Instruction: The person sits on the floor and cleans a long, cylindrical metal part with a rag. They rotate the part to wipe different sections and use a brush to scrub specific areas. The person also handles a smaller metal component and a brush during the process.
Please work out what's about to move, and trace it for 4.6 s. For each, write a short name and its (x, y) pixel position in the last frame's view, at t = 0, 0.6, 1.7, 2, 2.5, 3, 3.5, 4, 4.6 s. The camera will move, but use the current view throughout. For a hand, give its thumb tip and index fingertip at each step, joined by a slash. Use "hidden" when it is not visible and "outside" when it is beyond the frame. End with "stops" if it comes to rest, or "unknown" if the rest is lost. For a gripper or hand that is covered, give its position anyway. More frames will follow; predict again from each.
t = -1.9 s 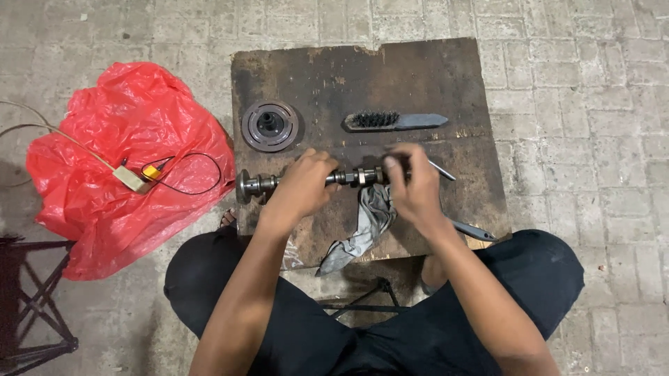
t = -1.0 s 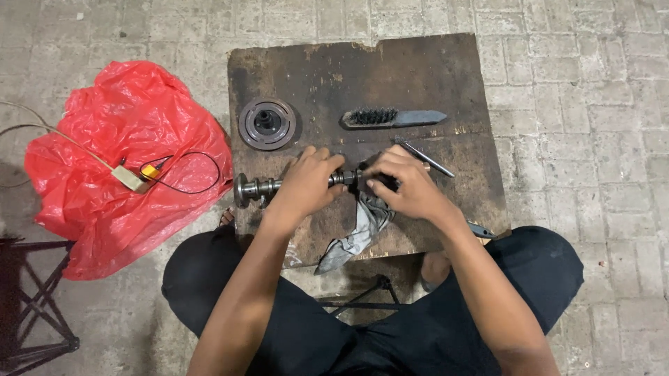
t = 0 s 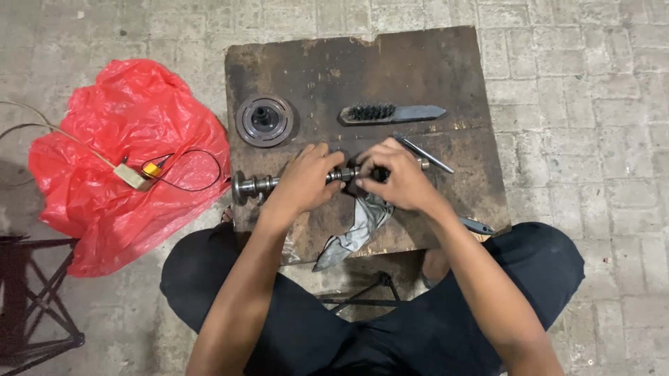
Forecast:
small dark piece of sandpaper: (356, 182) (352, 184) (353, 184) (351, 185) (354, 178) (357, 161) (361, 169) (363, 167) (367, 165)
right hand: (358, 182)/(365, 176) (358, 184)/(365, 177) (359, 183)/(364, 177) (357, 185)/(364, 179) (355, 179)/(361, 175) (361, 157)/(368, 151) (372, 164)/(366, 161) (359, 178)/(368, 157) (357, 193)/(367, 156)

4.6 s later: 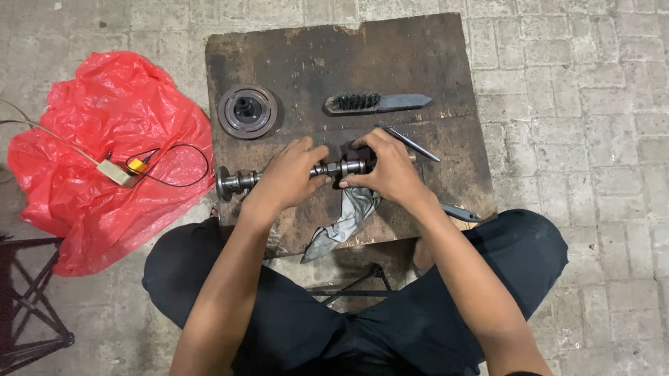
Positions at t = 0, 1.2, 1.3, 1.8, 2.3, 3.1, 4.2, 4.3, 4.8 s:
small dark piece of sandpaper: (354, 157) (346, 157) (343, 168) (346, 164) (345, 172) (339, 179) (331, 179) stops
left hand: (321, 177)/(325, 162) (322, 175)/(325, 159) (323, 175)/(325, 161) (323, 176)/(327, 160) (322, 183)/(324, 156) (316, 183)/(317, 164) (315, 177)/(315, 167) (310, 179)/(312, 168) (318, 181)/(319, 168)
right hand: (345, 185)/(354, 147) (347, 158)/(349, 154) (348, 173)/(351, 165) (346, 161)/(351, 158) (348, 177)/(353, 169) (337, 172)/(342, 167) (326, 173)/(328, 169) (325, 177)/(328, 170) (329, 172)/(331, 169)

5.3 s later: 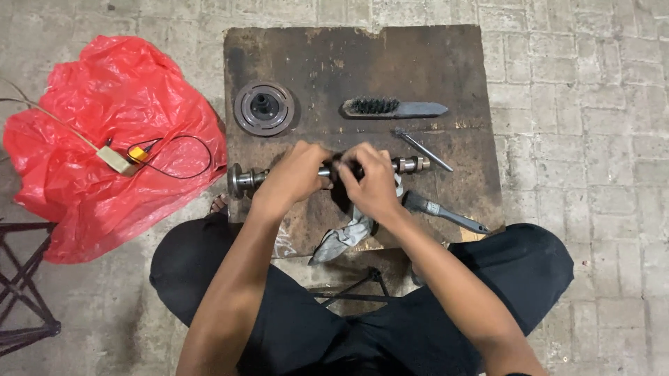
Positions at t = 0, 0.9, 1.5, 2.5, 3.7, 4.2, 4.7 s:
small dark piece of sandpaper: (341, 175) (340, 179) (339, 178) (356, 166) (355, 170) (359, 168) (362, 171)
left hand: (324, 178)/(328, 171) (328, 179)/(327, 174) (327, 181)/(326, 172) (328, 193)/(326, 172) (331, 186)/(327, 172) (329, 187)/(315, 177) (313, 187)/(323, 162)
right hand: (341, 166)/(342, 165) (337, 175)/(342, 174) (337, 177)/(340, 175) (356, 155)/(359, 155) (357, 167)/(361, 165) (367, 157)/(368, 158) (360, 167)/(365, 159)

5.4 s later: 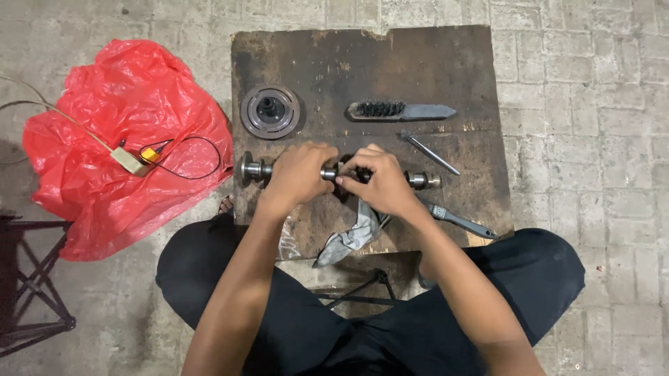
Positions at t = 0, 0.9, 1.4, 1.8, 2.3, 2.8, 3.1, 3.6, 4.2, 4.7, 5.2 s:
small dark piece of sandpaper: (344, 180) (345, 168) (345, 167) (344, 179) (342, 179) (347, 165) (351, 164) (338, 178) (340, 182) (340, 181) (344, 172)
left hand: (329, 188)/(335, 161) (329, 184)/(326, 174) (327, 187)/(325, 175) (328, 185)/(328, 173) (327, 183)/(329, 172) (328, 183)/(331, 170) (322, 190)/(324, 171) (321, 187)/(325, 174) (320, 188)/(323, 178) stops
right hand: (343, 178)/(342, 173) (346, 163)/(345, 161) (345, 165)/(343, 159) (342, 176)/(341, 171) (340, 175)/(341, 170) (350, 158)/(350, 155) (356, 159)/(352, 153) (335, 172)/(332, 169) (334, 181)/(335, 180) (335, 175)/(336, 176) (341, 159)/(337, 160)

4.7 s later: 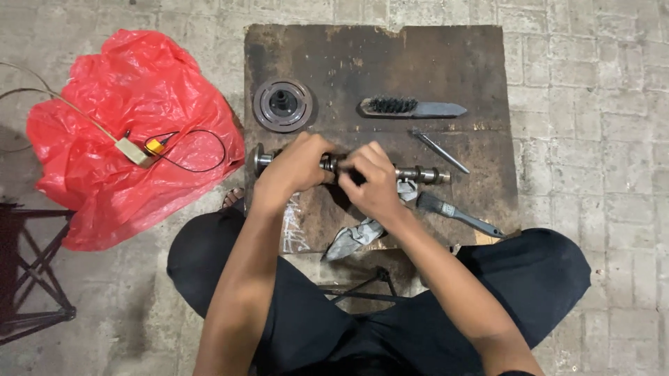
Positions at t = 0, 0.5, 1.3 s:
right hand: (341, 167)/(342, 168) (347, 150)/(344, 152) (348, 163)/(346, 162)

